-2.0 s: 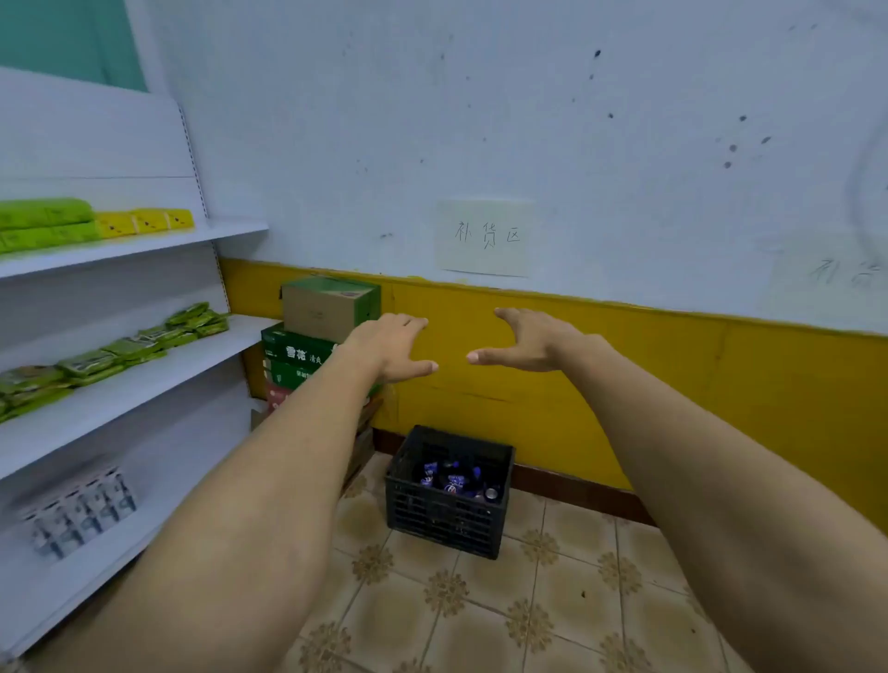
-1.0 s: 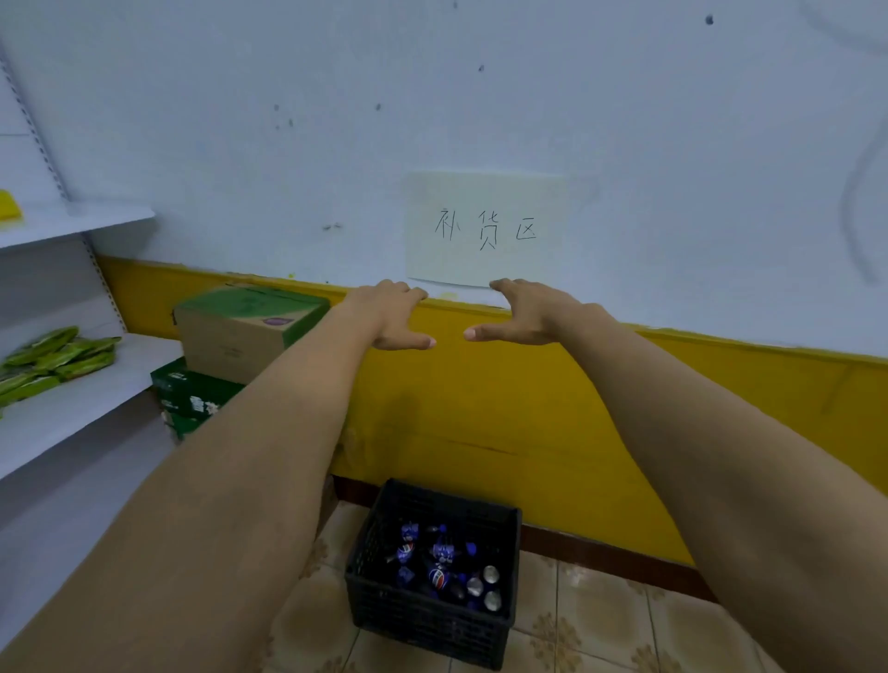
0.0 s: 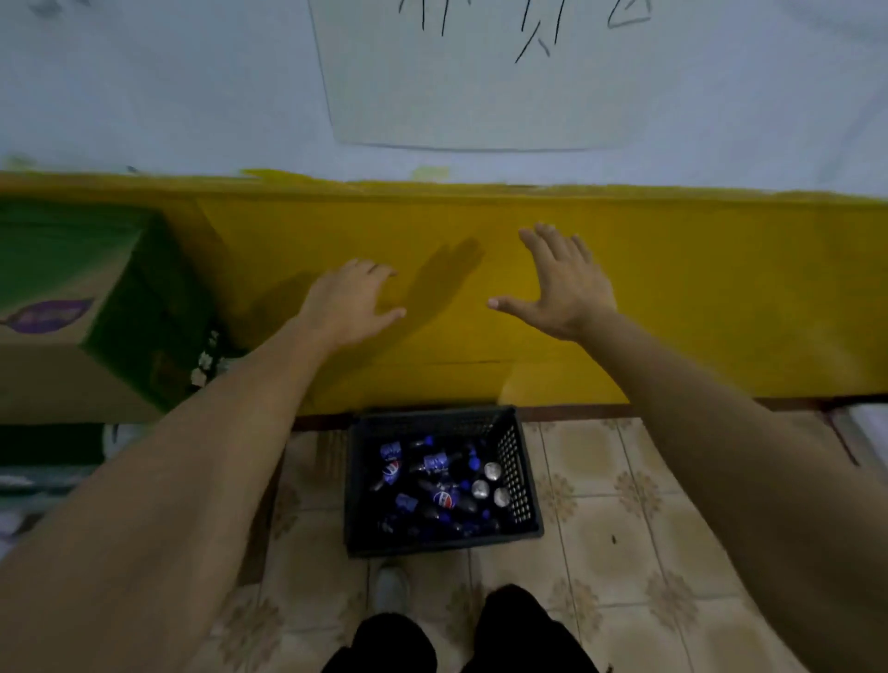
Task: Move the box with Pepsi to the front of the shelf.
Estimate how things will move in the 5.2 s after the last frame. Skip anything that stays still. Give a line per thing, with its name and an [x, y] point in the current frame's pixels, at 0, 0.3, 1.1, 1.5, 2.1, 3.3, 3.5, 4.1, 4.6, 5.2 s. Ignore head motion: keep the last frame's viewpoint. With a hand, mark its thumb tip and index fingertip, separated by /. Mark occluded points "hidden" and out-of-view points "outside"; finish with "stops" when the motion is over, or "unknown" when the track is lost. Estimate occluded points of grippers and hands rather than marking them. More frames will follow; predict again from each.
black plastic crate: [441, 480] [441, 480] [444, 476] [445, 476] [441, 485] [588, 554] [680, 581] outside outside outside
left hand: [407, 306]/[393, 266] [389, 398]/[379, 365] [377, 478]/[346, 475] [378, 467]/[357, 472] [371, 461]/[352, 475] [507, 457]/[462, 437] [607, 469]/[559, 440] [840, 466]/[802, 443] outside outside
right hand: [489, 296]/[525, 225] [476, 390]/[501, 343] [502, 459]/[538, 447] [502, 459]/[520, 460] [507, 456]/[519, 464] [724, 646]/[744, 659] outside outside outside outside

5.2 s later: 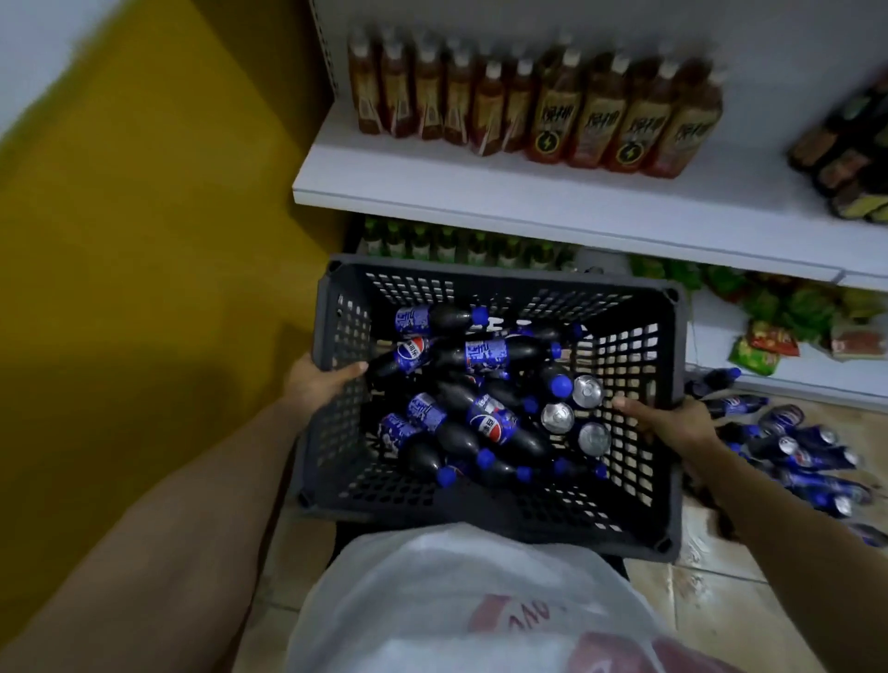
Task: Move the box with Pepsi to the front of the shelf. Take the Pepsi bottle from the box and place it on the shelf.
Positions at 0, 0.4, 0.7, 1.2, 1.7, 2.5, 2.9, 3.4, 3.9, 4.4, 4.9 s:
black plastic crate: [494, 402] [460, 373] [425, 373] [406, 353] [399, 354] [393, 359] stops
Pepsi bottle: [551, 383] [551, 383] [551, 383] [551, 383] [551, 383] [433, 353] [427, 285] outside outside outside outside
left hand: [369, 361]/[342, 362] [363, 323]/[336, 350] [348, 336]/[330, 353] [343, 328]/[331, 337] [341, 334]/[331, 340] [429, 382]/[417, 356] [443, 332]/[433, 309] [440, 183]/[412, 151] outside outside outside
right hand: [615, 404]/[632, 403] [554, 359]/[573, 380] [499, 369]/[516, 390] [468, 356]/[480, 371] [455, 350]/[468, 369] [437, 374]/[439, 352] [429, 311]/[432, 284] [396, 73]/[395, 28] outside outside outside

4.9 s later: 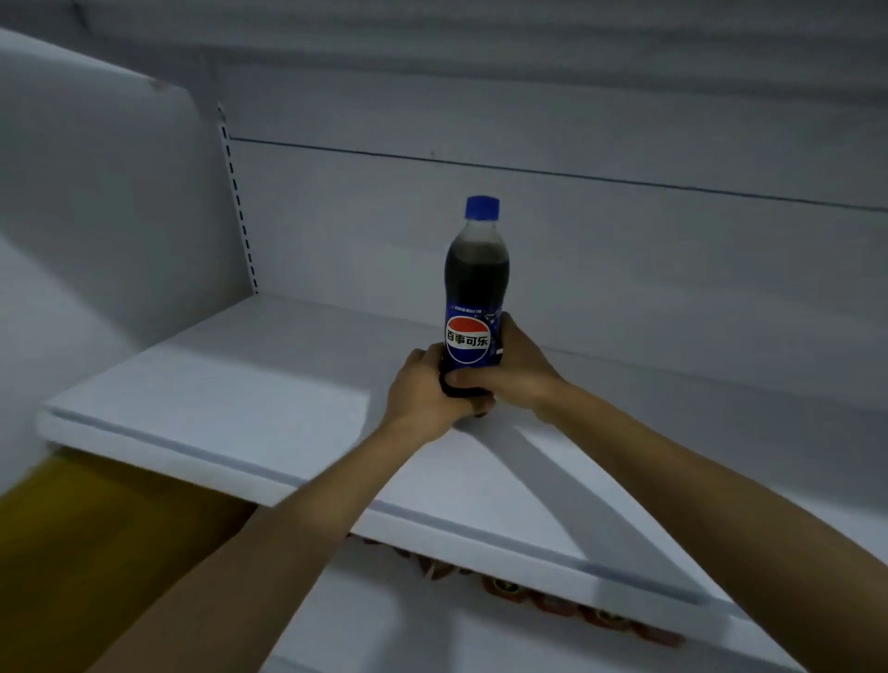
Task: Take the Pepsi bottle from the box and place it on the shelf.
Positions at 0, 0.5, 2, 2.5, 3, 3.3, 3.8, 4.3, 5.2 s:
Pepsi bottle: [475, 308] [482, 279] hidden hidden hidden hidden hidden hidden [495, 268]
Pepsi bottle: outside outside outside outside outside outside outside outside [260, 549]
left hand: [496, 403]/[461, 354] [490, 359]/[460, 325] outside outside outside outside outside outside outside/[164, 657]
right hand: [445, 380]/[470, 322] [461, 341]/[487, 308] outside outside outside outside outside outside [175, 615]/[274, 476]

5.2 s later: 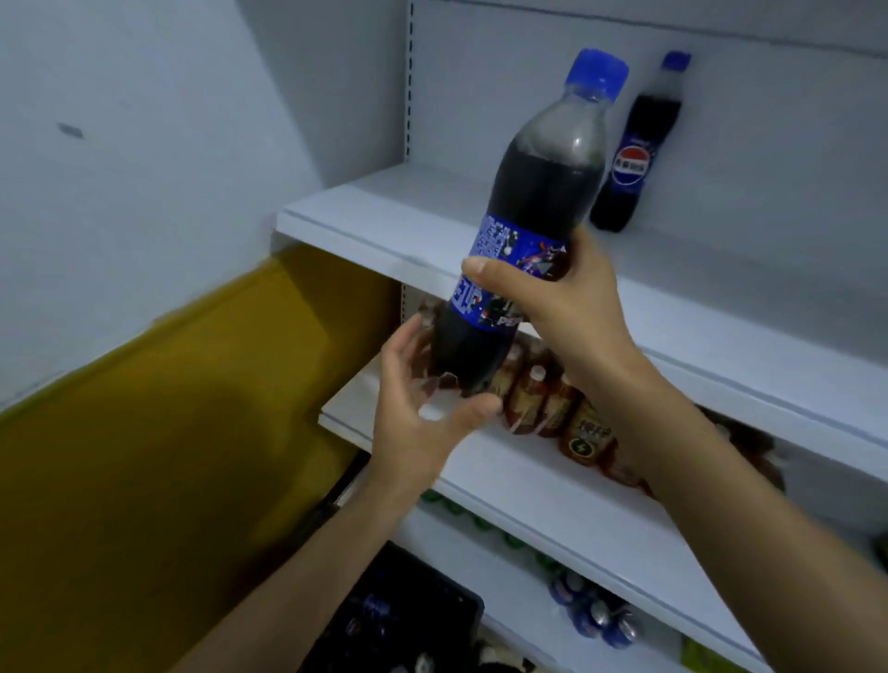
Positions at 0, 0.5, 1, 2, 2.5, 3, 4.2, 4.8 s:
Pepsi bottle: [524, 236] [679, 147] [730, 169] [689, 168] [681, 163] [691, 154] stops
left hand: [505, 397]/[432, 317] [679, 271]/[650, 221] [707, 233]/[651, 162] [650, 240]/[622, 179] [643, 244]/[619, 181] [593, 195]/[579, 145] [279, 649]/[270, 639] [335, 662]/outside
right hand: [472, 263]/[517, 212] [661, 236]/[679, 170] [678, 223]/[726, 180] [645, 226]/[681, 196] [637, 219]/[676, 193] [625, 196]/[652, 169] [354, 627]/[364, 635] [330, 657]/[341, 664]

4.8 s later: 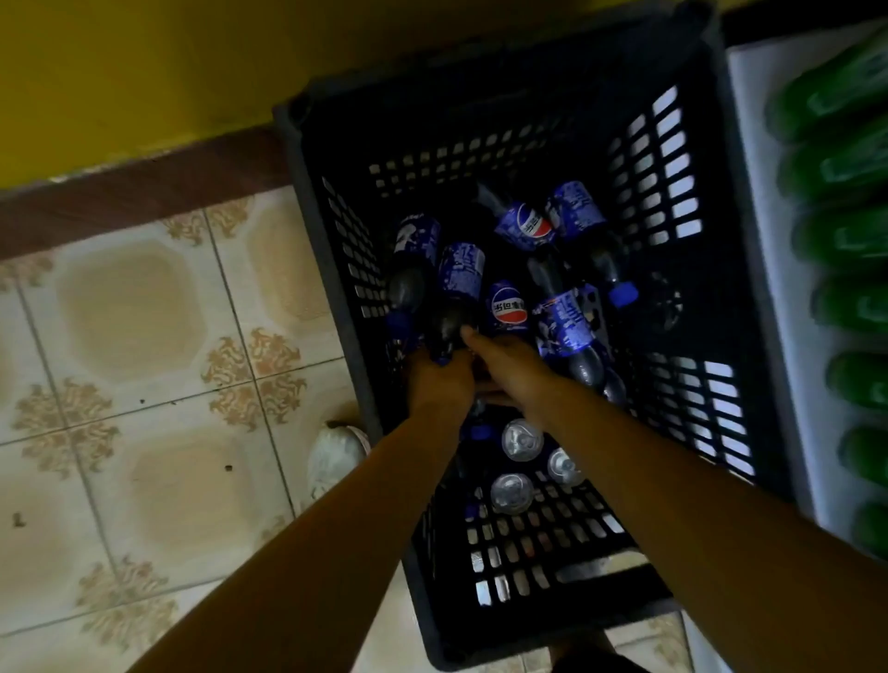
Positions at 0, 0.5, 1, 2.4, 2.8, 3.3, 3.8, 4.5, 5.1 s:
Pepsi bottle: [458, 287] [522, 301] hidden hidden hidden hidden hidden hidden hidden
left hand: [463, 345]/[438, 340] [505, 407]/[501, 353] unknown
right hand: [459, 330]/[465, 349] [518, 291]/[524, 323] unknown

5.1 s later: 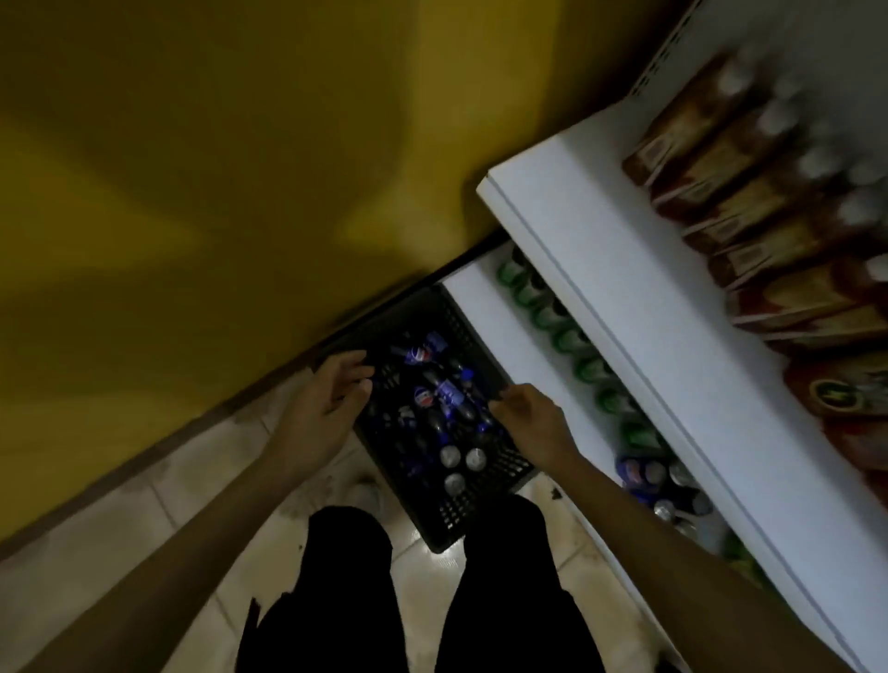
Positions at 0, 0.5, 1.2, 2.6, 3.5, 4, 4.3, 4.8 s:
Pepsi bottle: [450, 395] [450, 393] [475, 421] hidden hidden hidden hidden hidden
left hand: [371, 381]/[372, 352] [431, 411]/[431, 402] [447, 444]/[440, 384] unknown
right hand: [489, 405]/[497, 400] [457, 419]/[468, 402] [465, 401]/[467, 421] outside unknown

